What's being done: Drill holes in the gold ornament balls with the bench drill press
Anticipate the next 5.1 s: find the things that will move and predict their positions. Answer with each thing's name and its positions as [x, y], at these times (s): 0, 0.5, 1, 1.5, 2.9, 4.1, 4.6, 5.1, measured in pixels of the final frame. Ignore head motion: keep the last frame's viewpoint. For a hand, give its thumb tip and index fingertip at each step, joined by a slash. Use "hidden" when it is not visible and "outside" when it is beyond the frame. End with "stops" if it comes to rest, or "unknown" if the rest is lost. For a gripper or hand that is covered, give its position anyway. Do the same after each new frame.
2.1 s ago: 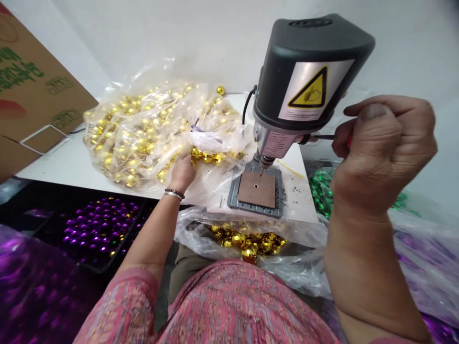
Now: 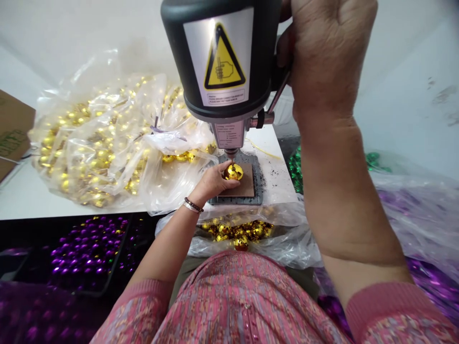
drill press lever with red grip: [281, 89] [273, 126] [269, 137] [271, 138] [270, 115] [277, 106] [281, 87] [284, 82]
gold ornament ball: hidden hidden hidden hidden hidden [223, 172] [227, 172] [234, 173]
left hand: [239, 183]/[234, 162] [239, 184]/[237, 164] [238, 184]/[238, 168] [239, 183]/[238, 168] [187, 162]/[184, 157] [229, 175]/[223, 167] [233, 176]/[228, 167] [239, 181]/[234, 166]
right hand: outside/[297, 11] [281, 120]/[266, 96] [274, 140]/[274, 117] [276, 150]/[273, 135] [301, 75]/[275, 83] [302, 48]/[275, 77] outside/[285, 21] outside/[276, 21]

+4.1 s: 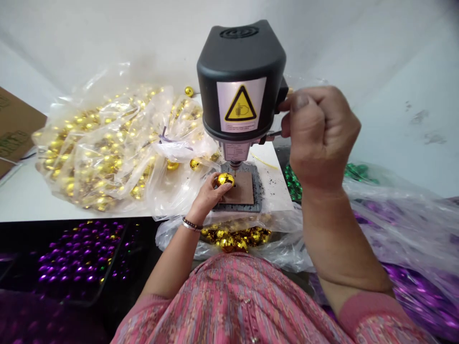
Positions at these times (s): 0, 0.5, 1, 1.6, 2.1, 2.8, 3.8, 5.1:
drill press lever with red grip: [280, 133] [282, 114] [285, 112] [275, 149] [275, 152] [274, 151] [273, 142] [280, 115]
gold ornament ball: [225, 181] [229, 180] [236, 181] [237, 182] [237, 183] [237, 182] hidden hidden
left hand: [232, 183]/[225, 175] [235, 184]/[230, 176] [240, 189]/[235, 175] [241, 190]/[237, 175] [240, 191]/[236, 174] [240, 191]/[236, 174] [202, 162]/[201, 159] [231, 181]/[229, 177]
right hand: [300, 96]/[278, 111] [299, 36]/[286, 67] [299, 40]/[279, 69] [275, 155]/[268, 144] [273, 169]/[273, 158] [282, 160]/[278, 150] [292, 131]/[278, 131] [298, 39]/[292, 70]

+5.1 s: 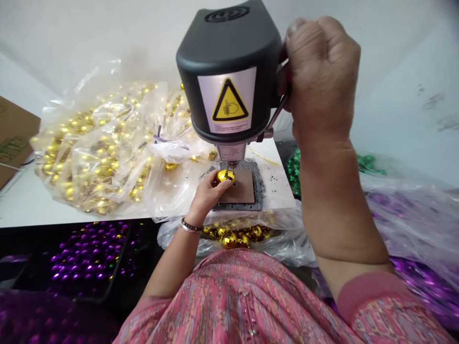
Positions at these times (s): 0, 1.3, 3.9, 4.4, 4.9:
drill press lever with red grip: [278, 109] [274, 151] [273, 138] [274, 136] [279, 126]
gold ornament ball: [226, 178] [236, 181] hidden hidden hidden
gold ornament ball: hidden hidden [193, 176] [220, 183] [232, 181]
left hand: [230, 180]/[228, 175] [240, 189]/[238, 178] [183, 174]/[193, 166] [227, 186]/[221, 175] [236, 188]/[232, 174]
right hand: [297, 17]/[290, 56] [278, 160]/[275, 141] [295, 135]/[283, 129] [300, 122]/[282, 118] [304, 71]/[283, 89]

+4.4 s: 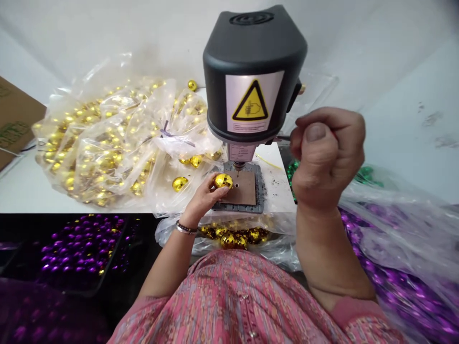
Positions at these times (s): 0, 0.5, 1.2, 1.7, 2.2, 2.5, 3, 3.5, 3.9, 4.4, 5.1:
drill press lever with red grip: [288, 139] [293, 129] [283, 146] [280, 150] [279, 159] [283, 143] [283, 145] [282, 146] [282, 145] [285, 141] [291, 115]
gold ornament ball: [223, 183] [234, 181] [239, 182] [240, 182] [239, 182] [239, 182] [238, 233] hidden hidden hidden hidden
gold ornament ball: [180, 183] [180, 183] [180, 183] [180, 183] [180, 183] [180, 183] [180, 183] [186, 179] [201, 180] [220, 184] [227, 182]
left hand: [230, 186]/[224, 175] [238, 189]/[235, 174] [242, 191]/[242, 175] [242, 191]/[239, 174] [242, 192]/[240, 175] [241, 194]/[239, 174] [206, 191]/[206, 180] [194, 183]/[186, 171] [201, 187]/[201, 166] [226, 190]/[219, 174] [231, 188]/[226, 174]
right hand: [316, 126]/[296, 121] [324, 77]/[301, 93] [289, 157]/[273, 147] [283, 167]/[274, 158] [277, 178]/[267, 174] [306, 136]/[289, 129] [313, 128]/[293, 127] [310, 134]/[290, 131] [308, 141]/[289, 137] [315, 122]/[289, 129] [317, 26]/[298, 66]

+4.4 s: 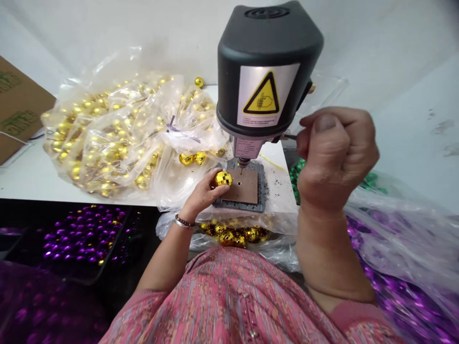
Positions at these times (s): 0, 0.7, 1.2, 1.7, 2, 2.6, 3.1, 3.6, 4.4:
drill press lever with red grip: [293, 138] [299, 113] [299, 111] [300, 116] [290, 146] [287, 151] [285, 151] [284, 156] [291, 141]
gold ornament ball: [223, 181] [230, 180] [238, 179] [241, 179] [242, 180] [242, 180] [241, 180] [241, 180] hidden
left hand: [228, 187]/[222, 171] [234, 185]/[229, 171] [240, 188]/[241, 172] [244, 189]/[245, 174] [243, 189]/[245, 176] [244, 190]/[246, 176] [245, 190]/[245, 177] [245, 191]/[245, 177] [191, 164]/[193, 159]
right hand: [325, 118]/[298, 126] [332, 22]/[310, 63] [334, 21]/[306, 60] [332, 42]/[323, 85] [297, 152]/[283, 140] [290, 162]/[279, 148] [287, 171]/[278, 161] [288, 173]/[278, 165] [338, 118]/[301, 120]

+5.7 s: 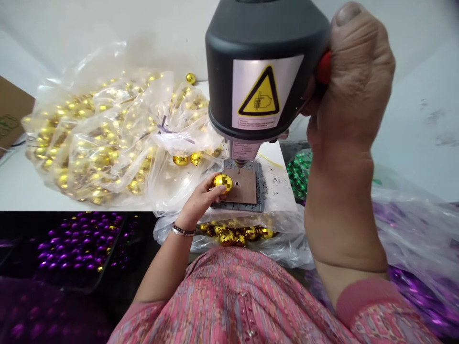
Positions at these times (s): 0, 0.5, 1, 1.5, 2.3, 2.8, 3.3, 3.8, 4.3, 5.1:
drill press lever with red grip: [316, 91] [305, 105] [303, 110] [292, 151] [291, 147] [291, 149] [290, 151] [287, 154] [283, 158] [293, 143]
gold ornament ball: [222, 183] [235, 180] [239, 179] [239, 180] [239, 179] [239, 179] [239, 179] [239, 179] [240, 180] [235, 217]
left hand: [226, 186]/[222, 172] [239, 185]/[236, 172] [244, 188]/[240, 169] [244, 188]/[243, 173] [243, 188]/[242, 177] [245, 187]/[241, 179] [245, 187]/[241, 178] [243, 187]/[240, 176] [243, 188]/[241, 177] [234, 222]/[236, 198]
right hand: [347, 3]/[329, 57] outside/[323, 53] [347, 12]/[329, 67] [295, 165]/[288, 181] [298, 156]/[291, 171] [289, 167]/[286, 178] [287, 172]/[285, 182] [283, 181]/[281, 185] [289, 182]/[280, 187] [345, 118]/[313, 138]

